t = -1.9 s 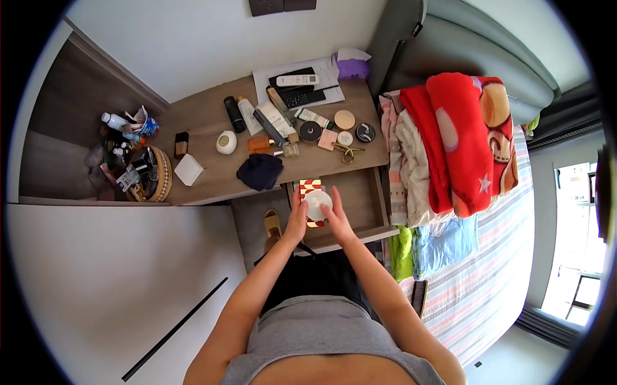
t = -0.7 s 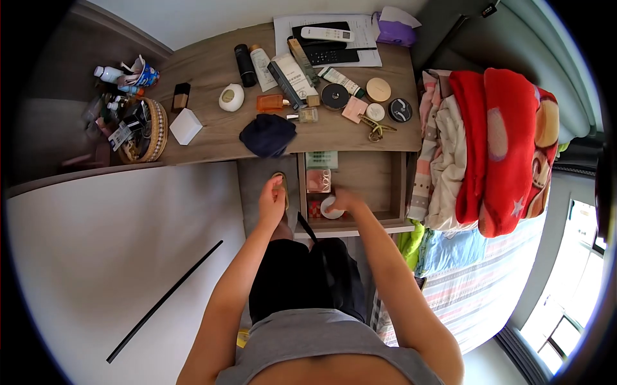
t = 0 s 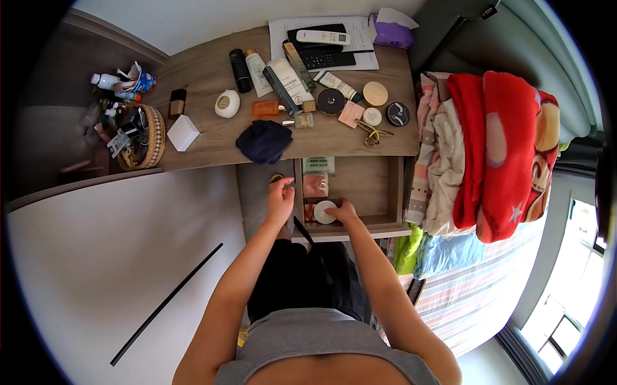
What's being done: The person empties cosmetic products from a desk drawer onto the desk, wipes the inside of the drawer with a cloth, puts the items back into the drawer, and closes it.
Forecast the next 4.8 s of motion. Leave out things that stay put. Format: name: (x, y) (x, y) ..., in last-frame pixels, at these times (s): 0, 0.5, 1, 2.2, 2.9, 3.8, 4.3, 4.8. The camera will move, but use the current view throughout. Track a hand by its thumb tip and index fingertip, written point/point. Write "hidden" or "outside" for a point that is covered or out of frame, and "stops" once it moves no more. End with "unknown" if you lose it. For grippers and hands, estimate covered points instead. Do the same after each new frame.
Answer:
red patterned box: (309, 213) (322, 211) (334, 209) stops
black jar with white-patterned lid: (397, 114) (397, 114) (397, 114) (314, 131) (313, 130) (294, 177) (291, 192) (317, 187)
black round compact: (331, 101) (331, 101) (331, 101) (331, 101) (328, 130) (308, 184) (304, 199) (352, 181)
beige round compact: (375, 93) (375, 93) (375, 93) (375, 93) (376, 91) (348, 177) (345, 157) (344, 157)
left hand: (291, 188)/(291, 179) (287, 190)/(287, 183) (290, 188)/(291, 181) (317, 124)/(319, 125) (311, 122)/(319, 123) (293, 175)/(300, 175) (289, 191)/(298, 190) (313, 186)/(320, 185)
right hand: (323, 212)/(336, 201) (319, 214)/(328, 203) (335, 210)/(335, 200) (336, 126)/(347, 96) (359, 110)/(377, 90) (343, 185)/(361, 176) (348, 176)/(353, 162) (357, 181)/(362, 179)

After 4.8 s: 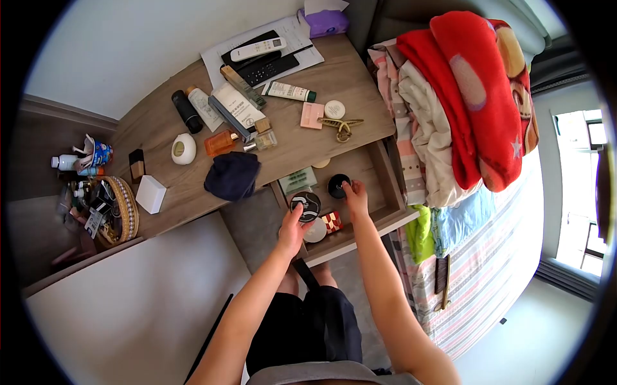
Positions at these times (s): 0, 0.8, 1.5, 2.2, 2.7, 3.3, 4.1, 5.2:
black jar with white-patterned lid: (305, 205) (337, 204) (338, 200) (339, 170) (329, 175) hidden hidden hidden
black round compact: (338, 186) (328, 177) stops
white square box: (150, 193) (150, 193) (150, 193) (150, 193) (150, 193) (150, 193) (189, 189) (370, 181)
foundation bottle with black cap: (137, 165) (137, 165) (137, 165) (137, 165) (137, 165) (137, 165) (137, 165) (287, 191)
left hand: (298, 204)/(306, 201) (320, 211)/(317, 206) (298, 214)/(301, 211) (298, 213)/(301, 210) (293, 210)/(297, 207) (232, 211)/(231, 207) (178, 202)/(165, 181) (296, 205)/(278, 188)
right hand: (343, 183)/(348, 180) (340, 201)/(344, 199) (341, 203)/(345, 189) (345, 174)/(347, 173) (329, 180)/(329, 168) (276, 193)/(269, 188) (182, 184)/(196, 170) (379, 184)/(378, 185)

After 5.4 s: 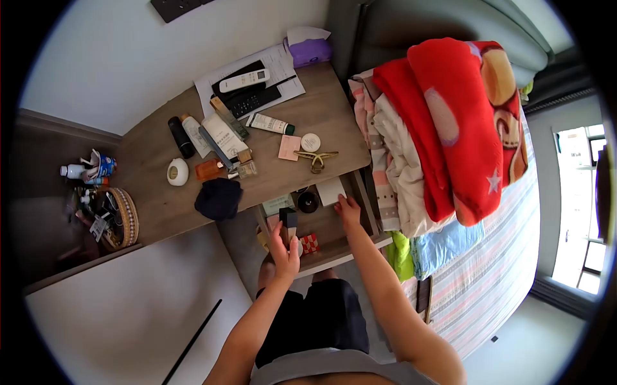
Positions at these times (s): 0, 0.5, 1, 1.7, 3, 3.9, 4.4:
foundation bottle with black cap: (288, 225) (304, 227) (347, 213) (342, 188) hidden hidden hidden
slim gray box: (216, 147) (216, 147) (216, 147) (216, 147) (216, 147) (190, 141) (210, 169)
slim green and gold box: (229, 117) (229, 117) (229, 117) (229, 117) (229, 117) (211, 126) (231, 172)
left hand: (294, 238)/(280, 224) (310, 232)/(298, 222) (341, 223)/(337, 212) (319, 230)/(320, 226) (189, 139)/(185, 129) (195, 136)/(190, 131) (222, 164)/(224, 157)
right hand: (340, 195)/(343, 193) (333, 198)/(332, 195) (353, 207)/(348, 208) (340, 194)/(342, 189) (234, 178)/(233, 173) (216, 141)/(223, 131) (271, 131)/(272, 116)

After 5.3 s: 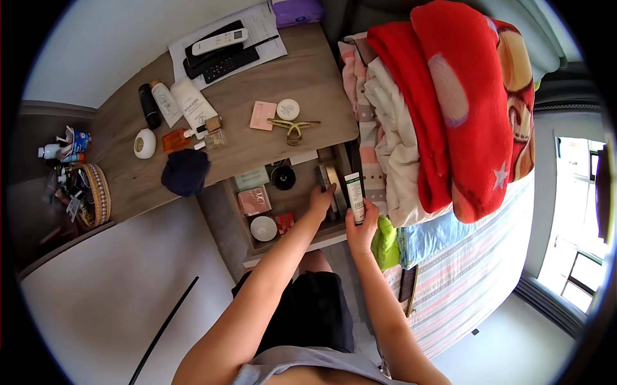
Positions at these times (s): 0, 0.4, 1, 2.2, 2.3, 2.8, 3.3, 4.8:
slim green and gold box: (335, 190) (337, 175) (332, 188) stops
white tube with green cap: (355, 197) (353, 201) (353, 196) (334, 173) (329, 163) stops
pink square compact: (262, 116) (262, 116) (262, 116) (262, 116) (262, 116) (262, 116) (262, 110) (279, 214)
small white round tin: (287, 110) (287, 110) (287, 110) (287, 110) (287, 110) (287, 110) (287, 110) (298, 211)
gold hair claw clip: (293, 130) (293, 130) (293, 130) (293, 130) (293, 130) (293, 130) (290, 129) (309, 107)
left hand: (334, 184)/(332, 185) (332, 187)/(323, 181) (330, 185)/(321, 173) (315, 181)/(314, 180) (313, 180)/(313, 179) (305, 186)/(309, 185) (264, 125)/(252, 103) (279, 214)/(277, 206)
right hand: (351, 211)/(364, 201) (349, 214)/(362, 203) (357, 210)/(361, 202) (339, 184)/(336, 183) (333, 172)/(331, 171) (330, 180)/(333, 172) (286, 138)/(297, 122) (296, 210)/(291, 209)

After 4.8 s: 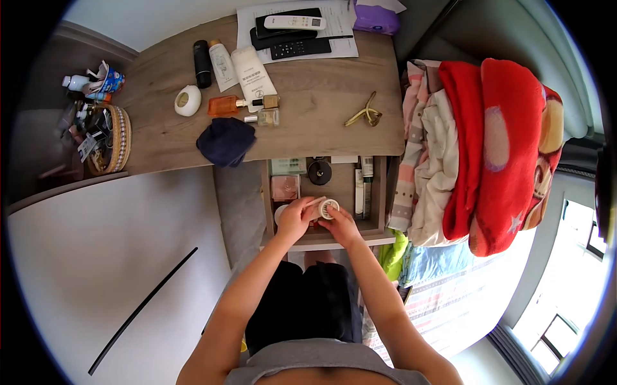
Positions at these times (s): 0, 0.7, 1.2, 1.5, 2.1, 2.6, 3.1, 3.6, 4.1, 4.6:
pink square compact: (310, 207) (290, 170) (281, 164) stops
small white round tin: (329, 209) (314, 180) (328, 181) (316, 170) stops
gold hair claw clip: (366, 114) (366, 114) (366, 114) (366, 114) (364, 115) (354, 201) (348, 195) (349, 198) (350, 200) (351, 203)
clear perfume bottle with silver cap: (265, 117) (265, 117) (265, 117) (265, 117) (265, 117) (265, 117) (265, 117) (266, 120) (267, 122) (325, 180)
small amber perfume bottle with black cap: (268, 101) (268, 101) (268, 101) (268, 101) (268, 101) (268, 101) (268, 101) (264, 102) (292, 114) (367, 190)
left hand: (313, 207)/(312, 199) (285, 182)/(289, 170) (294, 179)/(297, 165) (294, 192)/(298, 178) (311, 169)/(319, 161) (337, 202)/(342, 197) (320, 199)/(325, 194) (257, 132)/(257, 113) (262, 134)/(255, 119) (319, 190)/(315, 175)
right hand: (329, 207)/(323, 205) (315, 178)/(311, 178) (332, 182)/(333, 177) (324, 175)/(328, 169) (368, 118)/(380, 109) (359, 207)/(360, 196) (345, 201)/(347, 192) (268, 112)/(268, 95) (285, 119)/(296, 111) (358, 188)/(366, 185)

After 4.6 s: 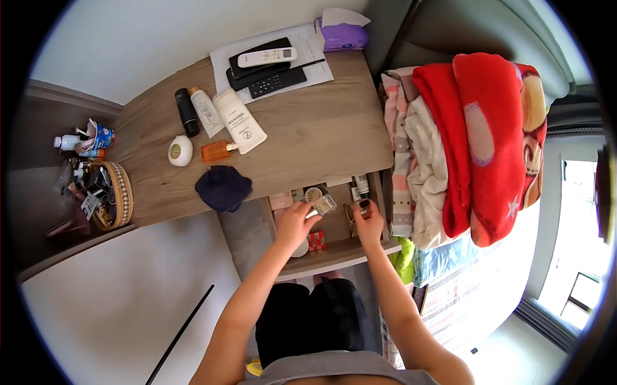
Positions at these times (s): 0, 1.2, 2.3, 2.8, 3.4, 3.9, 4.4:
gold hair claw clip: (350, 219) (350, 219) (350, 219) (350, 219) (350, 219) (351, 220) (367, 224)
clear perfume bottle with silver cap: (323, 206) (343, 193) stops
orange bottle: (216, 150) (216, 150) (270, 212) (310, 216) hidden hidden (308, 214)
large white tube: (240, 121) (240, 121) (337, 175) (360, 223) (344, 222) (329, 230) (354, 218)
left hand: (320, 217)/(313, 204) (268, 193)/(265, 186) (283, 220)/(258, 195) (312, 219)/(312, 204) (315, 223)/(313, 209) (333, 232)/(322, 223) (351, 227)/(344, 221)
right hand: (356, 207)/(363, 202) (301, 180)/(299, 172) (331, 191)/(338, 186) (357, 236)/(363, 232) (347, 237)/(346, 227) (358, 225)/(360, 218) (385, 228)/(386, 222)

